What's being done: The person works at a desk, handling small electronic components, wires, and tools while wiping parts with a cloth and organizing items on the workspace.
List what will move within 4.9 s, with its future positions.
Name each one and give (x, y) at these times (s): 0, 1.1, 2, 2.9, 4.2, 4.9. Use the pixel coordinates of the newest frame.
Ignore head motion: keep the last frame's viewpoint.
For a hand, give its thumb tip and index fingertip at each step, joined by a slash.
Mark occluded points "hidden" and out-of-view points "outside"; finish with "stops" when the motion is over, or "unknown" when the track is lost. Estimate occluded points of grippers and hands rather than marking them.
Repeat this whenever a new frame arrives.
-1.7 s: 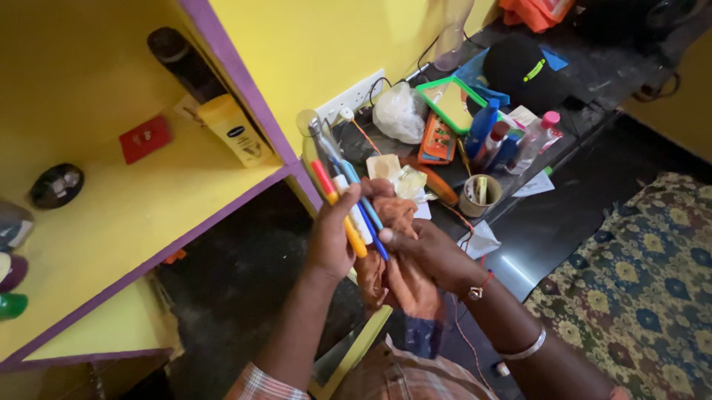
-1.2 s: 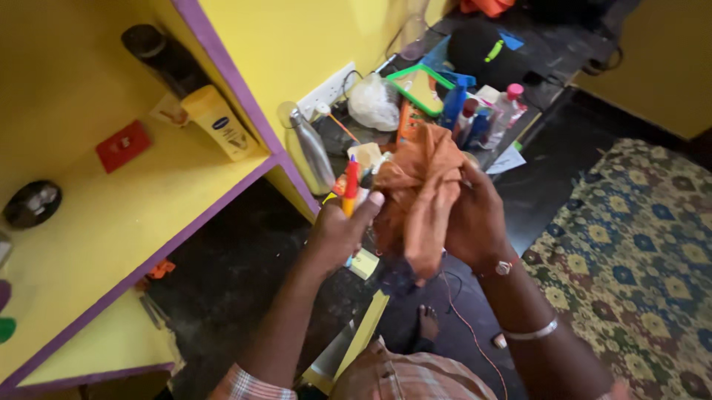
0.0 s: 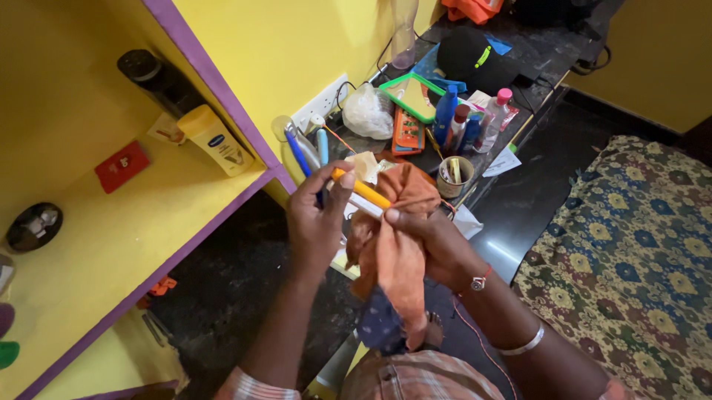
bunch of pens and markers: (347, 189) (353, 174) (382, 168) (303, 252) (192, 327) hidden
orange and navy cloth: (395, 253) (480, 167) (440, 254) (364, 317) (346, 337) (354, 342)
left hand: (354, 177)/(351, 165) (348, 145)/(348, 141) (383, 141)/(376, 139) (291, 271)/(262, 238) (201, 315)/(195, 313) (188, 307)/(175, 301)
right hand: (390, 214)/(377, 202) (452, 146)/(433, 148) (420, 210)/(406, 203) (340, 269)/(336, 262) (337, 289)/(333, 289) (349, 296)/(344, 292)

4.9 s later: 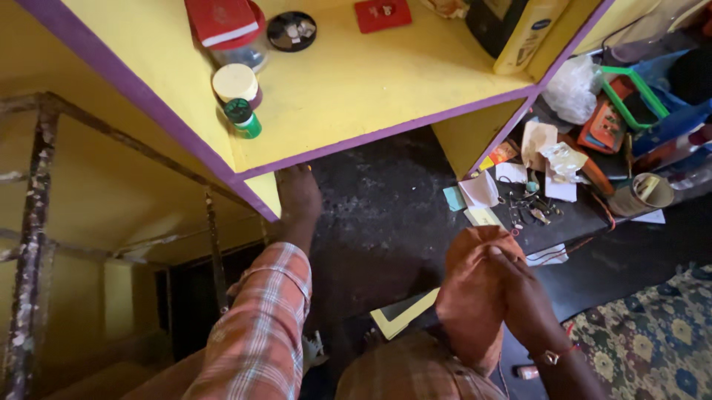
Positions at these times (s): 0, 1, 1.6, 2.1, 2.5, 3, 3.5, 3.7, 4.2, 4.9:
orange and navy cloth: (473, 294) (483, 301) (514, 295) (552, 307) (614, 301) (547, 296) (525, 272) (505, 274) (466, 266) (422, 239)
left hand: (307, 175)/(299, 163) (463, 238)/(459, 258) (495, 265)/(490, 273) (567, 260)/(580, 274) (563, 267)/(567, 281) (541, 255)/(540, 274) (539, 272)/(530, 268) (508, 263)/(505, 268) (483, 238)/(482, 248) (439, 257)/(437, 234)
right hand: (499, 253)/(483, 247) (536, 262)/(504, 251) (569, 314)/(552, 310) (587, 304)/(573, 296) (659, 283)/(644, 294) (587, 275)/(574, 265) (544, 276)/(537, 269) (528, 276)/(521, 273) (482, 275)/(496, 229) (550, 257)/(560, 236)

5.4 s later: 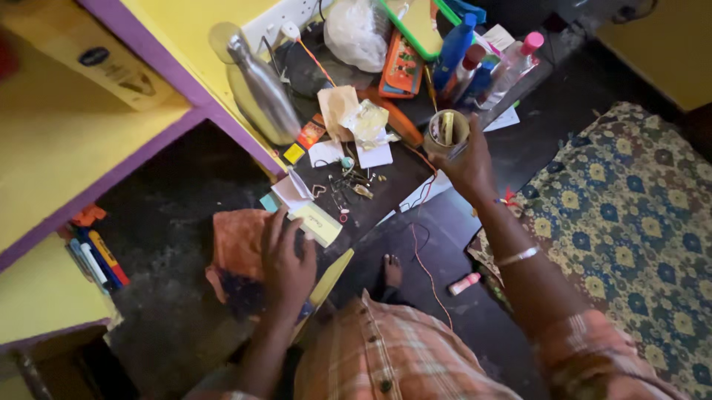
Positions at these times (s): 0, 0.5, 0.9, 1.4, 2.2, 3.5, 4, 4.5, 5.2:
small round cup of odds and ends: (447, 132) (446, 137) (370, 233) (318, 233) (295, 237) (285, 237) (311, 229) (302, 236) (272, 247)
thin metal piece: hidden hidden hidden (390, 226) (358, 208) (353, 204) (318, 229) hidden hidden
left hand: (309, 237)/(300, 221) (373, 220)/(367, 195) (376, 254)/(351, 208) (331, 244)/(296, 204) (311, 255)/(269, 211) (302, 254)/(258, 215) (325, 246)/(285, 205) (315, 253)/(278, 214) (291, 264)/(249, 228)
right hand: (433, 157)/(473, 114) (431, 162)/(462, 116) (366, 261)/(380, 205) (377, 226)/(375, 217) (361, 216)/(362, 209) (365, 207)/(366, 199) (329, 226)/(329, 219) (384, 198)/(385, 192) (363, 195)/(367, 188)

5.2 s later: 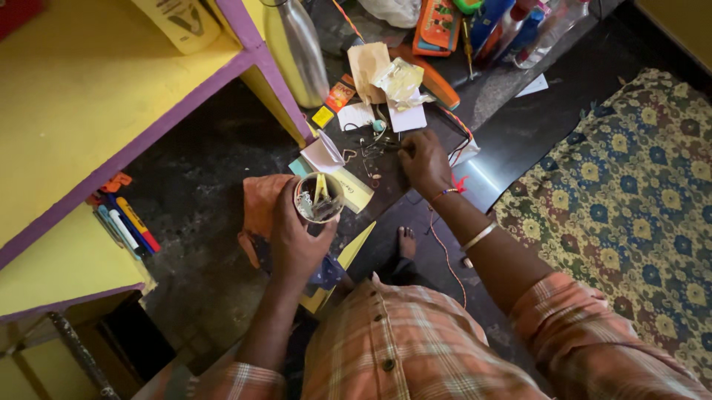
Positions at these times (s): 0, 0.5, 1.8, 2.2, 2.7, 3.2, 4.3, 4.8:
small round cup of odds and ends: (318, 198) (317, 200) (320, 210) (321, 206) (320, 206) (325, 207) (302, 226) (267, 295)
small cream capsule-shaped piece: (376, 176) (376, 176) (376, 176) (376, 176) (376, 176) (376, 176) (377, 181) (320, 284)
left hand: (338, 215)/(295, 177) (337, 217)/(292, 179) (336, 224)/(298, 189) (335, 224)/(296, 185) (336, 225)/(296, 184) (339, 227)/(301, 186) (322, 244)/(276, 207) (291, 301)/(239, 278)
right hand: (401, 152)/(407, 145) (400, 168)/(403, 166) (334, 208)/(334, 201) (397, 197)/(383, 181) (402, 207)/(393, 193) (392, 196)/(394, 189) (383, 185)/(377, 177) (334, 291)/(320, 280)

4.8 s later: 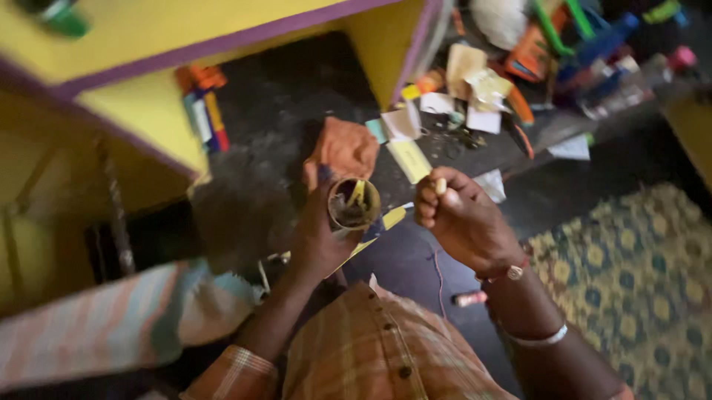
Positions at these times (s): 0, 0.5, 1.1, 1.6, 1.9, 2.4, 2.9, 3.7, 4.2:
small round cup of odds and ends: (354, 204) outside outside outside outside outside (411, 330) (392, 221) (387, 216)
small cream capsule-shaped piece: (441, 186) (286, 378) outside hidden hidden hidden hidden hidden hidden
left hand: (368, 221)/(342, 177) outside/(217, 393) outside outside outside outside/(350, 395) (417, 347)/(396, 300) (397, 246)/(381, 194) (395, 241)/(377, 193)
right hand: (451, 194)/(438, 185) (300, 380)/(278, 376) outside outside (294, 374)/(289, 372) (408, 351)/(399, 352) (442, 300)/(433, 298) (436, 205)/(440, 200) (433, 207)/(442, 193)

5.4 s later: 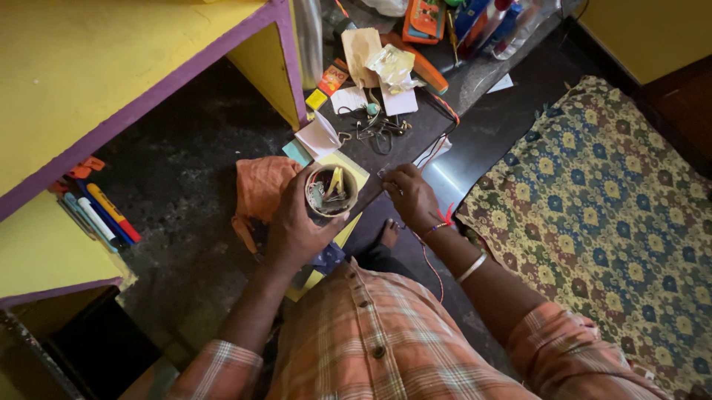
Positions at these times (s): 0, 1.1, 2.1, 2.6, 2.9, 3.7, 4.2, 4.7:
small round cup of odds and ends: (332, 191) (419, 148) (413, 145) stops
small metal pin: (384, 181) hidden (424, 181) (417, 195) (411, 193) (408, 187) (406, 179) (441, 141)
left hand: (346, 214)/(314, 163) (421, 170)/(406, 124) (417, 182)/(417, 185) (414, 191)/(407, 193) (408, 191)/(402, 191) (405, 185)/(400, 189) (401, 175)/(400, 176) (361, 180)/(363, 173)
right hand: (386, 186)/(386, 180) (438, 196)/(441, 182) (426, 192)/(431, 163) (416, 209)/(422, 192) (411, 205)/(414, 194) (415, 198)/(415, 190) (418, 184)/(411, 179) (441, 140)/(446, 130)

